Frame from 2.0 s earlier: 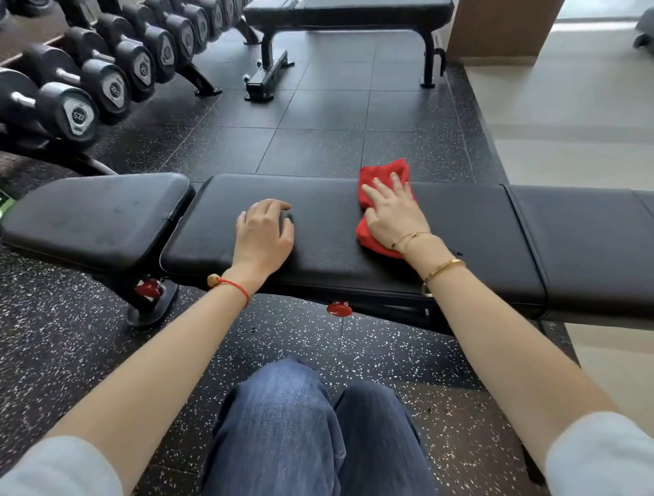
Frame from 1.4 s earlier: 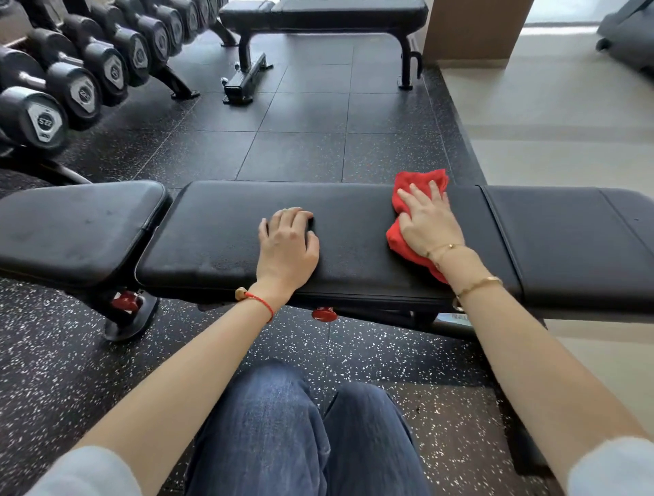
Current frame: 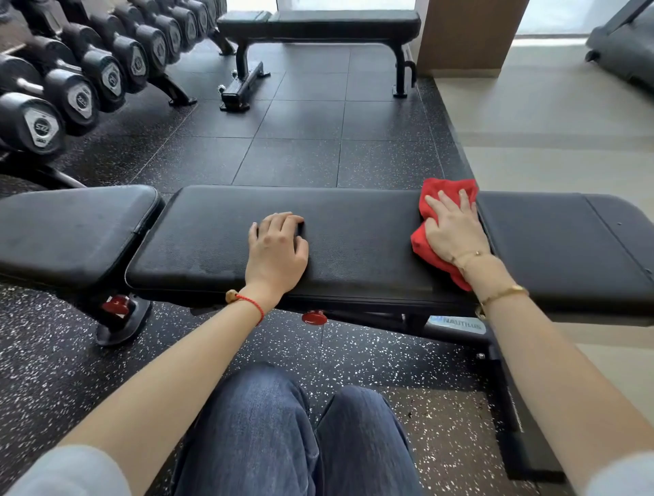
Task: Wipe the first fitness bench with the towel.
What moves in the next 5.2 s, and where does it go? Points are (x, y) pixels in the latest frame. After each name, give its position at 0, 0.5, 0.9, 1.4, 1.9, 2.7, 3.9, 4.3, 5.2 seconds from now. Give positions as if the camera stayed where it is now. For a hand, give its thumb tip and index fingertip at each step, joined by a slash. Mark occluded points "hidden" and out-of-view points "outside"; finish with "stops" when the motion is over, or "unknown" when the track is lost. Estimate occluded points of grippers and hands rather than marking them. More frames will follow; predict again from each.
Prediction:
red towel: (447, 230) (401, 259) (416, 220) (432, 248) (359, 247) (305, 240) (343, 216) (403, 257) (430, 228)
left hand: (297, 238)/(300, 221) (297, 238)/(300, 221) (298, 237)/(300, 221) (298, 238)/(300, 221) (295, 236)/(298, 220) (237, 237)/(233, 222) (237, 237)/(234, 222) (277, 237)/(268, 221) (298, 242)/(294, 225)
right hand: (431, 219)/(430, 194) (390, 256)/(377, 225) (401, 215)/(398, 190) (420, 237)/(410, 208) (346, 247)/(336, 216) (296, 246)/(281, 219) (326, 216)/(321, 189) (391, 252)/(381, 220) (416, 217)/(412, 192)

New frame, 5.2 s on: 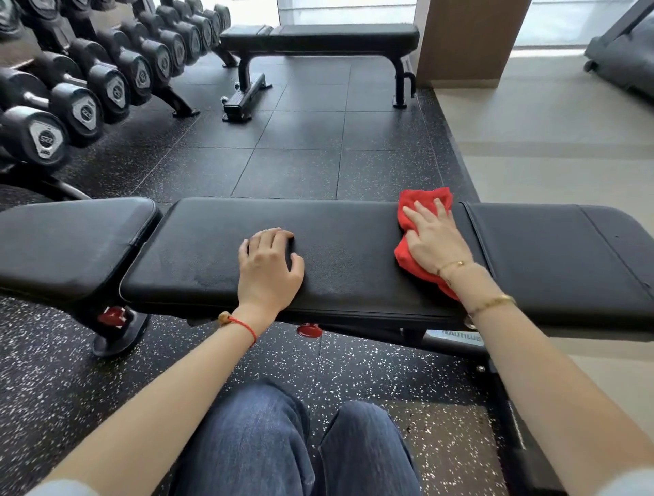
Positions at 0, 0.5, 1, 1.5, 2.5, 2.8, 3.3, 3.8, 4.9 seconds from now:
red towel: (425, 240) (362, 258) (306, 238) (333, 222) (297, 243) (371, 258) (318, 245) (426, 246) (380, 263)
left hand: (292, 254)/(289, 237) (283, 253)/(277, 231) (249, 252)/(243, 235) (249, 254)/(244, 236) (248, 253)/(244, 236) (247, 253)/(244, 235) (248, 253)/(244, 236) (294, 255)/(301, 240) (290, 259)/(292, 243)
right hand: (411, 229)/(407, 204) (357, 257)/(338, 229) (299, 243)/(283, 217) (317, 222)/(311, 197) (287, 249)/(273, 223) (362, 252)/(346, 225) (306, 250)/(295, 222) (414, 235)/(410, 212) (372, 265)/(355, 235)

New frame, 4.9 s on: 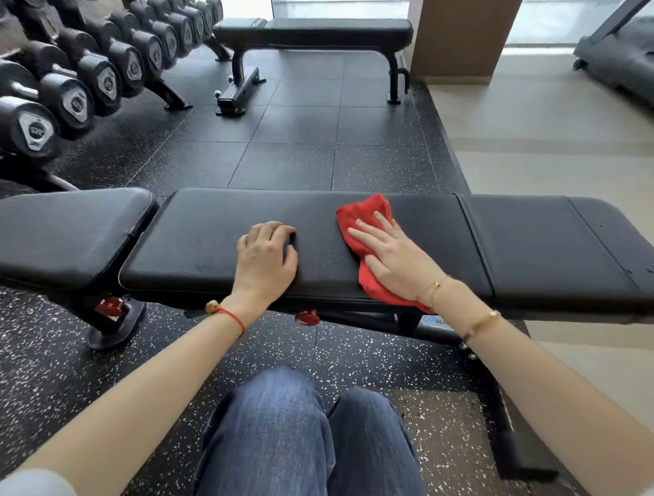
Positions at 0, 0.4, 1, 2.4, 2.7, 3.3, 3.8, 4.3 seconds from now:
red towel: (376, 252) (342, 215) (332, 219) (364, 244) (435, 249) (446, 224) (445, 221) (515, 231)
left hand: (288, 248)/(290, 232) (241, 243)/(238, 228) (241, 245)/(239, 228) (289, 234)/(287, 217) (367, 236)/(369, 216) (402, 233)/(395, 219) (427, 238)/(412, 227) (440, 244)/(427, 236)
right hand: (368, 253)/(352, 224) (329, 214)/(323, 191) (319, 214)/(310, 193) (356, 240)/(346, 213) (425, 242)/(420, 214) (440, 215)/(430, 193) (439, 221)/(418, 201) (508, 227)/(488, 202)

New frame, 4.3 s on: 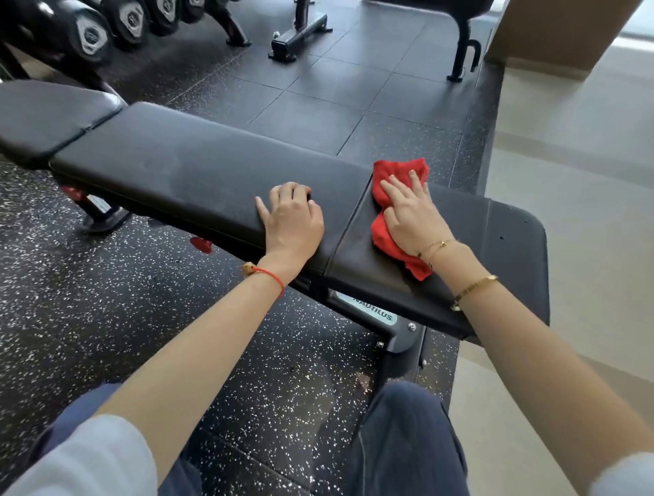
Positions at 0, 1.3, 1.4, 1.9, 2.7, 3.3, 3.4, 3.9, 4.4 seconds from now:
red towel: (402, 215) (477, 229) (478, 227) (509, 238) (496, 235) (462, 228) (433, 225) (412, 213) (417, 217)
left hand: (309, 202)/(308, 194) (328, 205)/(333, 192) (342, 207)/(346, 192) (358, 216)/(361, 203) (357, 218)/(361, 202) (329, 212)/(331, 196) (321, 208)/(323, 193) stops
right hand: (389, 207)/(385, 176) (466, 219)/(465, 190) (467, 215)/(467, 188) (500, 224)/(505, 196) (482, 225)/(484, 195) (437, 216)/(431, 187) (402, 220)/(395, 189) (382, 205)/(379, 176) (395, 205)/(387, 178)

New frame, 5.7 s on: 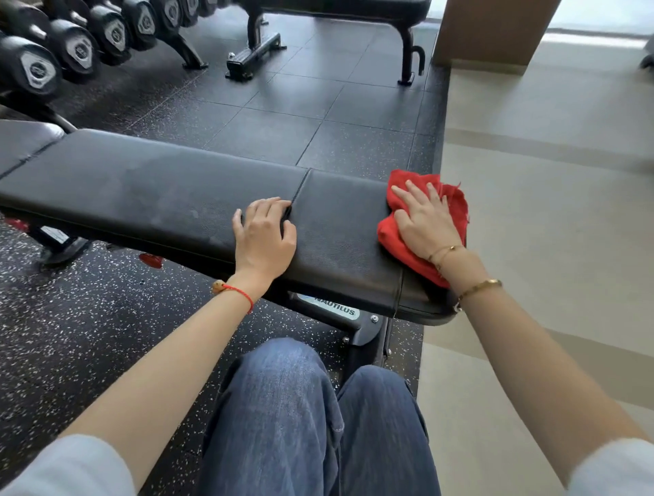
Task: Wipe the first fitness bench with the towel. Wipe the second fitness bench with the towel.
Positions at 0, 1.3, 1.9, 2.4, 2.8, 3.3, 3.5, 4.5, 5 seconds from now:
red towel: (423, 225) (354, 213) (403, 224) (378, 225) (371, 226) (368, 215) (364, 182) hidden hidden
left hand: (285, 221)/(288, 204) (253, 213)/(255, 199) (253, 214)/(256, 199) (253, 217)/(256, 201) (264, 215)/(272, 204) (286, 204)/(297, 190) (270, 164)/(286, 148) unknown
right hand: (401, 210)/(398, 185) (327, 202)/(322, 178) (378, 210)/(372, 186) (379, 209)/(411, 184) (355, 218)/(381, 213) (354, 205)/(373, 187) (345, 172)/(368, 158) unknown

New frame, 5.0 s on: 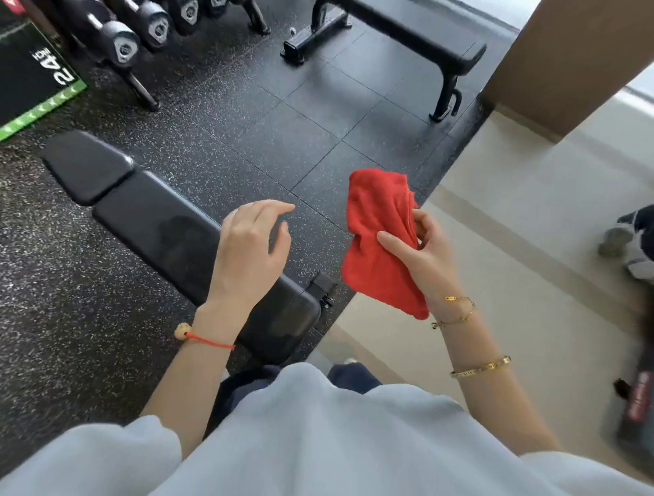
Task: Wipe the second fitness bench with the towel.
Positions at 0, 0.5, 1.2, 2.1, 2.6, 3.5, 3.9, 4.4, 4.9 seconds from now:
red towel: (383, 242) (448, 206) (446, 36) outside outside outside outside (431, 22) (433, 28)
left hand: (281, 225)/(289, 209) (355, 196)/(361, 182) (380, 15)/(385, 9) outside outside outside outside (409, 12)/(411, 11) (407, 16)/(409, 14)
right hand: (377, 234)/(394, 217) (446, 195)/(457, 184) (446, 25)/(457, 19) outside outside outside outside (431, 16)/(441, 14) (422, 24)/(430, 16)

